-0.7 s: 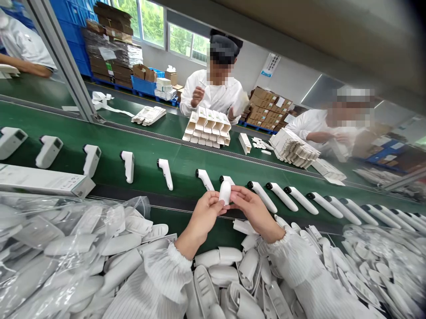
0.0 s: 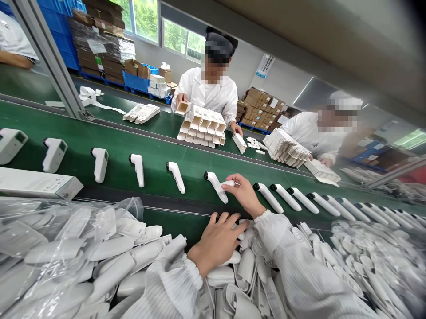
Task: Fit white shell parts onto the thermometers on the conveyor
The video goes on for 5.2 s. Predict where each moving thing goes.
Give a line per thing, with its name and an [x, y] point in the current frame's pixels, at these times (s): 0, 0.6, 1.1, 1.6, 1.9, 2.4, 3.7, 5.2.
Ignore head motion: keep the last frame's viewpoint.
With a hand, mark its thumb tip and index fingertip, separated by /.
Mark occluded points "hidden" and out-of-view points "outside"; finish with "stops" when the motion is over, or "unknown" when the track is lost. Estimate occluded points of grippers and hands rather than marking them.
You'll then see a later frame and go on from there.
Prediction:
white plastic shell: hidden [225, 213] [214, 195] [219, 180] [216, 184] hidden hidden hidden
white plastic shell: hidden hidden hidden hidden hidden [192, 212] [175, 201] [193, 195]
left hand: [238, 239]/[250, 224] [224, 218]/[230, 213] [214, 195]/[207, 190] [208, 209]/[207, 199] [178, 247]/[191, 232] [197, 200]/[192, 205] [182, 203]/[184, 199] [208, 236]/[208, 228]
right hand: [224, 186]/[227, 181] [232, 192]/[229, 184] [233, 189]/[234, 182] [219, 180]/[217, 174] [219, 192]/[215, 179] [204, 202]/[201, 190] [180, 204]/[181, 196] [193, 189]/[191, 186]

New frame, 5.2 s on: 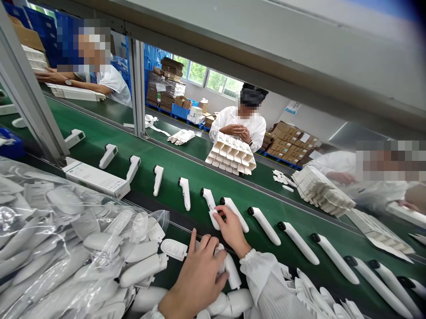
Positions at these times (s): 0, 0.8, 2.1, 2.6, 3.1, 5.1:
white plastic shell: [220, 255] [201, 221] [224, 210] hidden hidden hidden
white plastic shell: hidden hidden [205, 236] [202, 225] [215, 209] hidden
left hand: [226, 271]/[226, 262] [201, 227]/[200, 226] [202, 236]/[205, 240] [197, 227]/[197, 226] [182, 250]/[196, 243] [205, 279]/[209, 258]
right hand: [216, 213]/[214, 209] [212, 215]/[209, 209] [228, 217]/[225, 205] [202, 226]/[199, 220] [216, 213]/[215, 203] [237, 269]/[229, 252]

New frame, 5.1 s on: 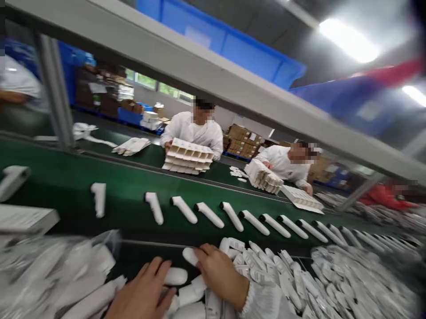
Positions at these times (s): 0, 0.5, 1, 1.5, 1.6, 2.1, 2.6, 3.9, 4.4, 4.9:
white plastic shell: [191, 257] [187, 251] [181, 227] [176, 227] [172, 228] hidden hidden hidden hidden hidden
white plastic shell: [174, 276] [174, 275] [173, 275] [177, 271] [174, 270] [154, 235] [80, 228] hidden hidden hidden
pile of white plastic shells: [250, 279] [250, 279] [250, 279] [250, 279] [250, 279] [250, 279] [250, 279] [250, 279] [250, 279] outside
left hand: [168, 292]/[172, 270] [168, 275]/[172, 261] [174, 271]/[175, 259] [167, 281]/[176, 270] [166, 279]/[176, 268] [148, 245]/[156, 232] [86, 225]/[79, 222] [165, 249]/[166, 248] unknown
right hand: [199, 268]/[192, 255] [186, 256]/[178, 251] [178, 227]/[178, 222] [182, 230]/[174, 221] [179, 231]/[171, 223] [180, 227]/[175, 220] [139, 218]/[135, 207] [186, 226]/[186, 208] [253, 252]/[243, 238] outside

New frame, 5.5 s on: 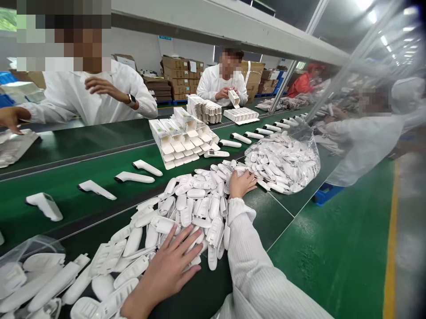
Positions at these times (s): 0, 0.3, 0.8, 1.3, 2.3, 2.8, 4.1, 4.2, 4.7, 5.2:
pile of white plastic shells: [186, 217] [182, 216] [191, 221] [200, 224] stops
white plastic shell: hidden hidden hidden [154, 236] [155, 176] hidden hidden hidden hidden hidden
white plastic shell: hidden hidden hidden hidden [96, 200] [47, 209] [64, 200] [70, 199] [70, 185] [70, 185]
white plastic shell: hidden hidden hidden hidden hidden hidden hidden hidden [148, 209] [156, 206]
left hand: [193, 262]/[203, 247] [209, 269]/[219, 253] [189, 268]/[197, 256] [165, 249]/[152, 229] [134, 208]/[142, 203] [122, 210]/[128, 204] [90, 215]/[95, 212] [89, 216]/[94, 212] [101, 211]/[99, 207] [94, 210]/[102, 208]
right hand: [237, 172]/[247, 170] [236, 169]/[246, 168] [235, 176]/[244, 171] [180, 195]/[178, 192] [159, 179]/[158, 174] [123, 205]/[126, 205] [130, 196]/[125, 197] [132, 194]/[127, 195] [151, 207]/[145, 212] [159, 207]/[151, 207]

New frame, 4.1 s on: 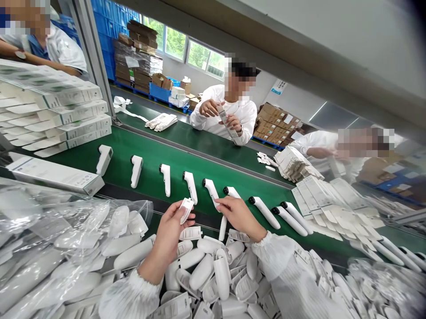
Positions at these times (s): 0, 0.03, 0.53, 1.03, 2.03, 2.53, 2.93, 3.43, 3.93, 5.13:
white plastic shell: [218, 204] [218, 204] [244, 204] [244, 204] hidden hidden hidden hidden hidden hidden
white plastic shell: [186, 210] [186, 210] [187, 210] [188, 209] [221, 218] [228, 222] [279, 222] [259, 210] hidden hidden
white plastic shell: hidden hidden [222, 238] [229, 240] [254, 208] [270, 215] hidden hidden hidden hidden
left hand: [189, 207]/[189, 203] [189, 207]/[188, 203] [197, 211]/[191, 200] [196, 206]/[194, 204] [226, 213]/[220, 214] [236, 220]/[228, 219] [281, 227]/[277, 224] [257, 235]/[255, 235] [268, 225]/[263, 220] [254, 227]/[248, 223]
right hand: [216, 210]/[210, 206] [218, 209]/[212, 205] [225, 238]/[216, 237] [231, 244]/[222, 235] [255, 210]/[255, 209] [282, 230]/[274, 225] [292, 219]/[282, 225] [261, 214]/[257, 205] [304, 233]/[298, 222] [268, 217]/[265, 207]

